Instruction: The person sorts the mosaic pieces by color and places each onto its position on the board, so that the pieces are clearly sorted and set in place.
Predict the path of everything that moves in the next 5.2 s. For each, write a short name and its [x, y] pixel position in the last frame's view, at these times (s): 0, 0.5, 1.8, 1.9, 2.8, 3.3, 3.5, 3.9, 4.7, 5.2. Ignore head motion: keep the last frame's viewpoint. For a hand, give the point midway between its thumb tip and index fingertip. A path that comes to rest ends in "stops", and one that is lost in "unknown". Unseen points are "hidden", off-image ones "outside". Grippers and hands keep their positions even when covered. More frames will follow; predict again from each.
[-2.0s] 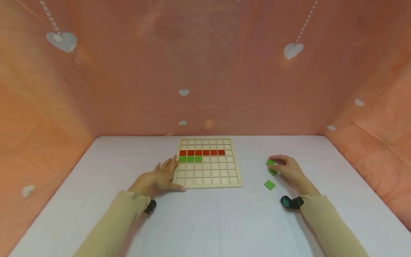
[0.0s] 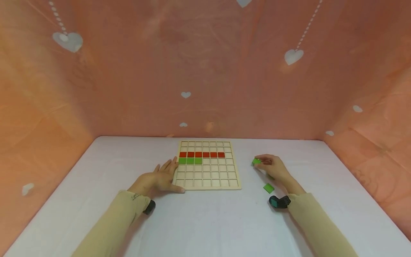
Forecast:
green square mosaic tile: [256, 162] [245, 159] [226, 158] [224, 158] [210, 159] [207, 160] stops
right hand: [253, 162] [243, 159] [223, 158] [221, 158] [205, 159] [203, 160] [203, 161] [202, 160] [212, 156] [221, 158]

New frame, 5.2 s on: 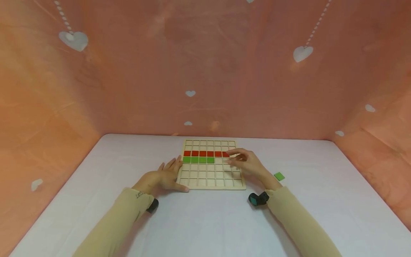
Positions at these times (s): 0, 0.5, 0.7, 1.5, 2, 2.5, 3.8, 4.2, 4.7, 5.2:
green square mosaic tile: [275, 188] [275, 188] [275, 188] [275, 188] [275, 188] [275, 188] [271, 185] [269, 183] [266, 181] [260, 175]
right hand: [225, 158] [238, 160] [240, 161] [246, 167] [254, 171] [260, 174] [266, 185] [266, 185] [263, 183] [258, 176]

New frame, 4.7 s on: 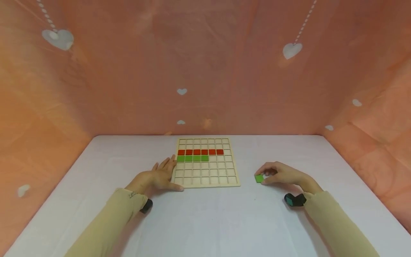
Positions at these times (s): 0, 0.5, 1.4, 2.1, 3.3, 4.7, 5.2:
green square mosaic tile: [259, 178] [254, 173] [243, 164] [232, 159] [216, 156] [213, 158] [213, 159]
right hand: [257, 180] [252, 174] [240, 166] [228, 160] [213, 156] [212, 159] [217, 158]

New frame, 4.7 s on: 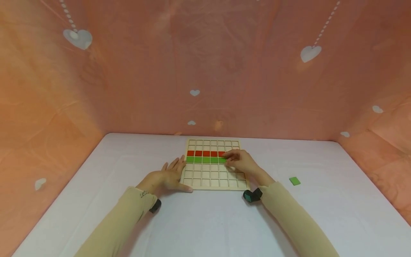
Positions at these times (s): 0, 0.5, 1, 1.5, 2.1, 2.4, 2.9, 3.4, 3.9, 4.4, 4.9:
right hand: [221, 161] [226, 160] [235, 162] [245, 165] [257, 168] [265, 168] [273, 169] [284, 174] [289, 180] stops

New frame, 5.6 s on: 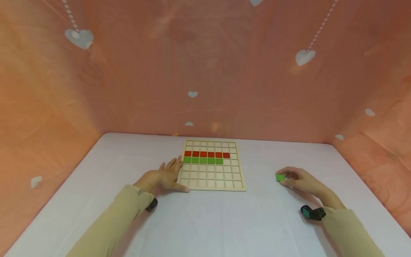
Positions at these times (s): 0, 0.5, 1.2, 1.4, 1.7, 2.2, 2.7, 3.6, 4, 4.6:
green square mosaic tile: [281, 178] [267, 171] [252, 166] [247, 164] [241, 163] [233, 161] [230, 160] stops
right hand: [276, 179] [263, 172] [247, 166] [243, 166] [236, 164] [229, 162] stops

